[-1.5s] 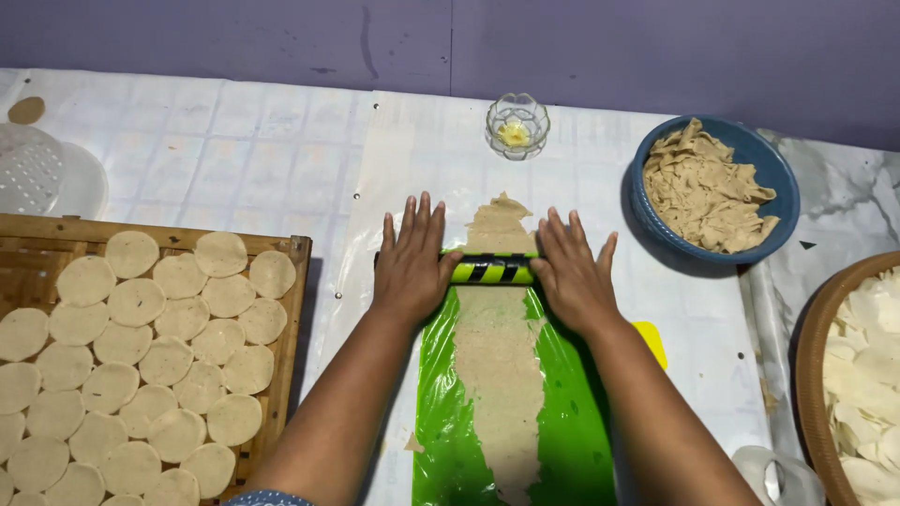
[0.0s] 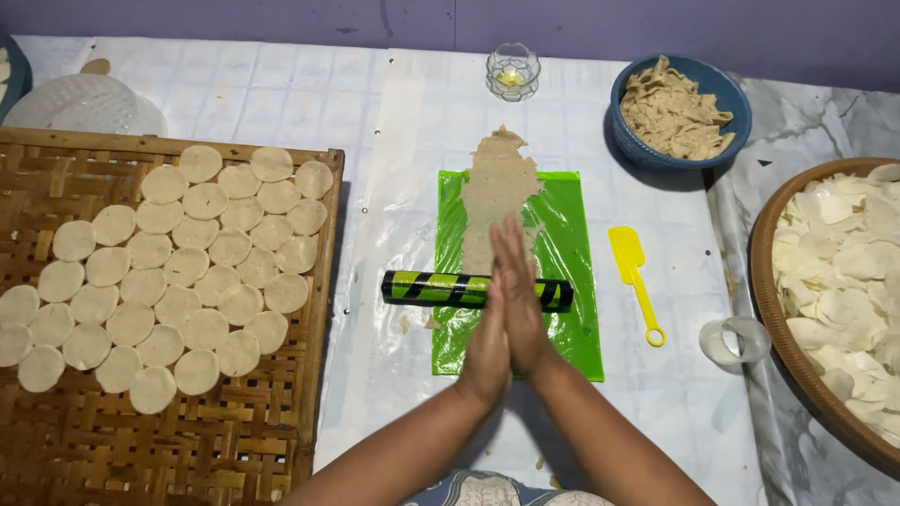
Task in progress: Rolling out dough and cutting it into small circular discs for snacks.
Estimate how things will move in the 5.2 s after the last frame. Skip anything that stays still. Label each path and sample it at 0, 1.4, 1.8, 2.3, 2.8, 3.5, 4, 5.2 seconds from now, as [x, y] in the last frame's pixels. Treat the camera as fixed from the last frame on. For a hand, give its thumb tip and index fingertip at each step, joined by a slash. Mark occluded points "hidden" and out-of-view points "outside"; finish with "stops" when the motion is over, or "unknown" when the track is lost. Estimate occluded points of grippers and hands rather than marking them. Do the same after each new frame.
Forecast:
green and black striped rolling pin: [477, 291] [479, 343] [480, 406] [505, 342] [506, 342] [431, 273] [395, 267] [393, 264]
yellow plastic spatula: [637, 281] [637, 281] [637, 281] [637, 281] [637, 281] [627, 265] [524, 171] [547, 163]
flattened dough sheet: [495, 211] [504, 249] [512, 261] [505, 260] [504, 259] [504, 268] stops
left hand: [494, 281]/[506, 249] [470, 315]/[462, 279] [442, 417]/[459, 383] [494, 337]/[485, 295] [501, 328]/[484, 290] [420, 336]/[388, 301] [400, 329]/[363, 287] [400, 326]/[380, 289]
right hand: [537, 251]/[530, 211] [521, 312]/[533, 278] [539, 432]/[537, 387] [551, 344]/[570, 306] [551, 320]/[560, 286] [647, 306]/[645, 287] [542, 170]/[542, 179] [556, 159]/[569, 159]

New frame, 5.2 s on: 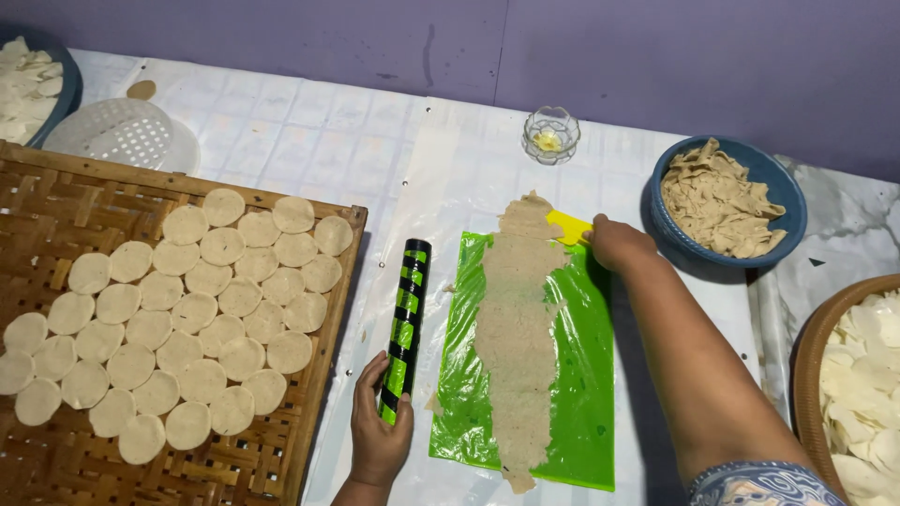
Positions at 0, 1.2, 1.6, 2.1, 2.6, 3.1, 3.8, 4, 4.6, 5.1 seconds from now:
green and black striped rolling pin: [404, 333] [405, 335] [440, 335] [492, 414] [491, 397] [482, 410] [480, 390] [477, 375] [485, 435] [479, 486]
yellow plastic spatula: [577, 231] [518, 381] [652, 445] [663, 472] stops
left hand: [403, 403]/[387, 362] [408, 397]/[385, 364] [418, 403]/[401, 363] [435, 433]/[453, 392] [444, 363]/[442, 335] [429, 394]/[425, 354] [443, 348]/[428, 321] [430, 310]/[410, 305] [434, 377]/[432, 336] [437, 477]/[433, 428]
right hand: [588, 234]/[601, 234] [561, 407]/[524, 381] [660, 486]/[662, 441] [509, 385]/[524, 358] [501, 352]/[509, 316] [494, 380]/[519, 343] [497, 343]/[520, 307] [515, 353]/[528, 348] [516, 402]/[528, 370] [510, 484]/[530, 434]

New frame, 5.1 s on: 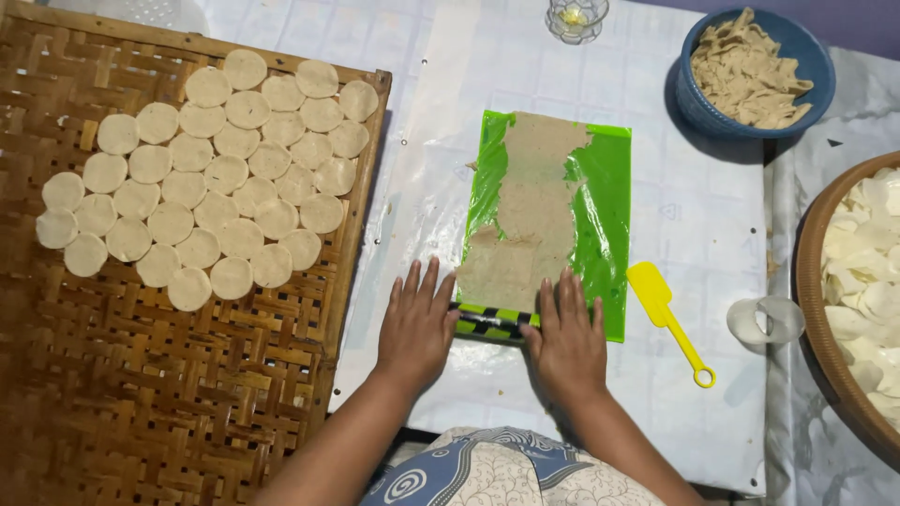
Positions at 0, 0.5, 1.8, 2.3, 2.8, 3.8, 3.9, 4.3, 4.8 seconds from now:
green and black striped rolling pin: [495, 323] [494, 287] [502, 231] [498, 216] [499, 227] [501, 163] [498, 182] [493, 190] [505, 134]
flattened dough sheet: [530, 222] [531, 225] [513, 205] [510, 194] [512, 198] [506, 215] [507, 212] [499, 209] [509, 209]
left hand: [457, 313]/[453, 275] [448, 292]/[456, 252] [456, 240]/[467, 198] [466, 188]/[459, 161] [457, 217]/[454, 183] [472, 90]/[461, 68] [470, 129]/[463, 102] [467, 186]/[462, 150] [462, 55]/[459, 49]
right hand: [524, 320]/[543, 282] [538, 316]/[539, 282] [545, 261]/[542, 221] [525, 197]/[551, 170] [517, 235]/[554, 198] [528, 109]/[548, 86] [523, 159]/[545, 135] [510, 188]/[542, 152] [558, 85]/[557, 101]

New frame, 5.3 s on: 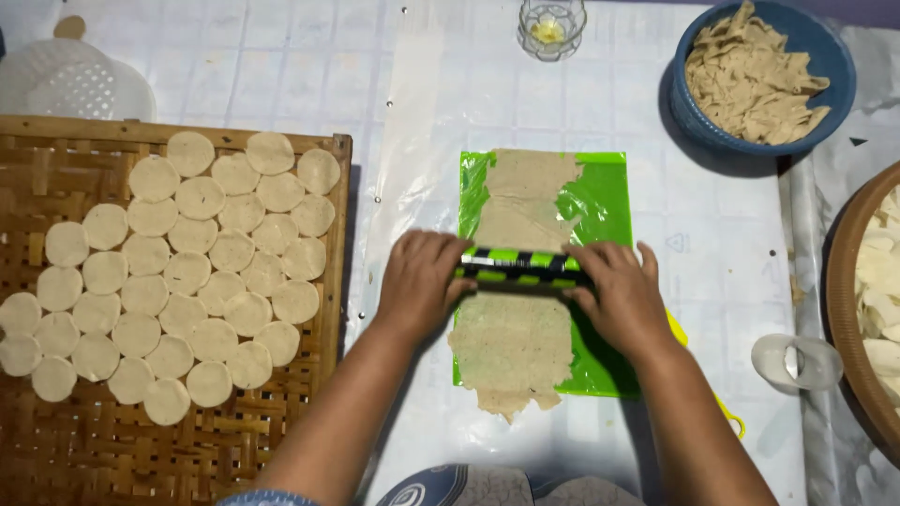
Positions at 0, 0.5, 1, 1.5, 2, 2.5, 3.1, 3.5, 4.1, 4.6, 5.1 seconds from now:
green and black striped rolling pin: [517, 267] [519, 332] [510, 370] [511, 411] [513, 409] [517, 382] [468, 354] [422, 338] [419, 342] [414, 364] [413, 349]
yellow plastic spatula: [682, 337] [682, 337] [682, 337] [682, 337] [682, 337] [682, 337] [688, 346] [609, 402] [579, 391] [605, 426] [547, 429]
flattened dough sheet: [517, 295] [521, 277] [521, 287] [524, 298] [527, 290] stops
left hand: [477, 287]/[471, 241] [475, 289]/[464, 245] [471, 350]/[464, 309] [468, 410]/[457, 363] [475, 420]/[465, 370] [485, 387]/[469, 336] [435, 421]/[407, 378] [421, 400]/[387, 367] [419, 404]/[386, 369] [475, 455]/[484, 431] [434, 430]/[440, 404]
right hand: [572, 296]/[565, 250] [553, 280]/[563, 251] [545, 353]/[561, 310] [542, 418]/[561, 370] [544, 418]/[575, 366] [546, 376]/[578, 327] [704, 384]/[708, 349] [614, 416]/[610, 412] [578, 399]/[572, 403] [611, 437]/[628, 432] [553, 442]/[559, 436]

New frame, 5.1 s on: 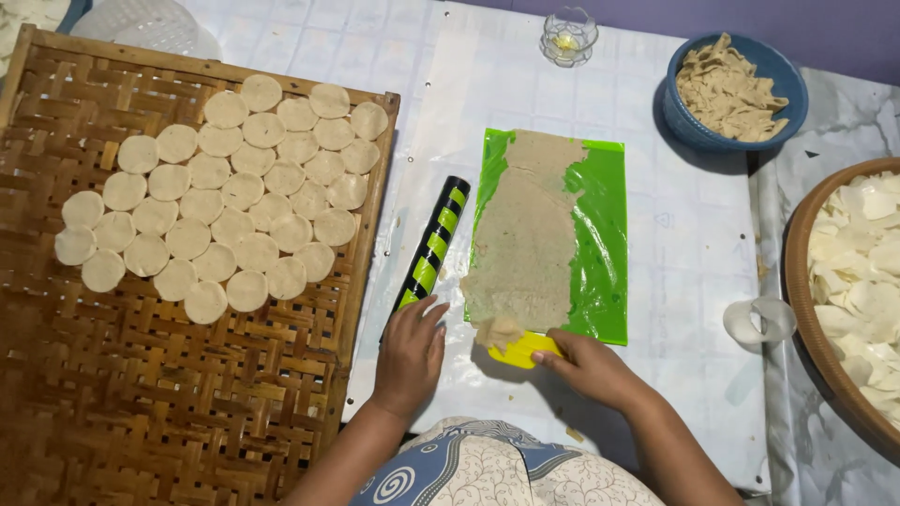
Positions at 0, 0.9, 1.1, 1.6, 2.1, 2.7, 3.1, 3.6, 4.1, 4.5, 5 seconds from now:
green and black striped rolling pin: [429, 257] [431, 239] [435, 239] [433, 238] [479, 225] [482, 184] [476, 215] [469, 249] [480, 209] [480, 210] [475, 267]
yellow plastic spatula: [537, 351] [518, 220] [506, 238] [600, 249] [687, 288] stops
flattened dough sheet: [525, 232] [525, 232] [525, 232] [525, 232] [516, 251] [507, 245] [501, 252] [514, 228] [504, 249] [502, 250] [517, 230]
left hand: [440, 330]/[448, 305] [426, 289]/[404, 252] [428, 287]/[408, 253] [428, 288]/[407, 254] [450, 240]/[467, 209] [455, 132]/[447, 111] [452, 201]/[448, 175] [439, 264]/[448, 232] [465, 165]/[456, 139] [459, 173]/[445, 143] [440, 299]/[428, 253]
right hand: [543, 357]/[547, 359] [529, 231]/[522, 197] [513, 254]/[504, 235] [599, 279]/[606, 246] [533, 218]/[539, 191] [517, 136]/[531, 111] [506, 212]/[526, 182] [521, 278]/[516, 234] [511, 179]/[527, 157] [506, 183]/[529, 160] [504, 314]/[531, 270]

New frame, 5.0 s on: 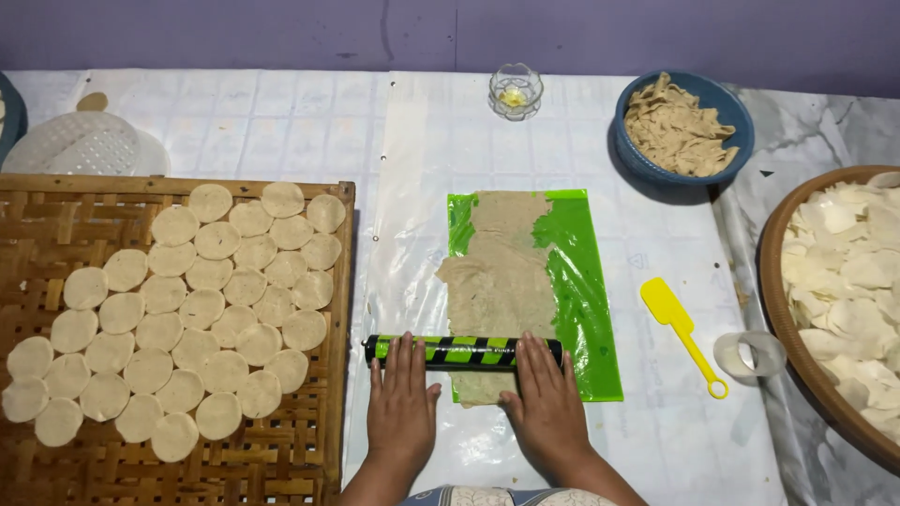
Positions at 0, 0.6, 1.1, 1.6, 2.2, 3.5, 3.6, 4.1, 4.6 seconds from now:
green and black striped rolling pin: [464, 353] [472, 364] [472, 356] [487, 335] stops
yellow plastic spatula: [682, 332] [657, 332] [666, 293] [727, 129] [699, 113] [681, 109] [685, 107] [683, 177] [638, 307]
flattened dough sheet: [501, 292] [485, 283] stops
lump of dough: hidden hidden hidden hidden hidden [673, 74] [678, 69] [658, 153] [623, 290]
left hand: [434, 385]/[414, 342] [461, 371]/[430, 334] [454, 359]/[407, 331] [604, 243]/[557, 199] [646, 146]/[620, 103] [652, 145]/[615, 106] [649, 146]/[612, 112] [572, 151]/[551, 130] [499, 316]/[497, 290]
right hand: [502, 392]/[521, 343] [663, 353]/[662, 329] [681, 314]/[676, 309] [738, 132]/[746, 128] [707, 111]/[721, 118] [679, 103]/[675, 121] [685, 100]/[680, 118] [682, 174]/[678, 185] [648, 336]/[644, 307]

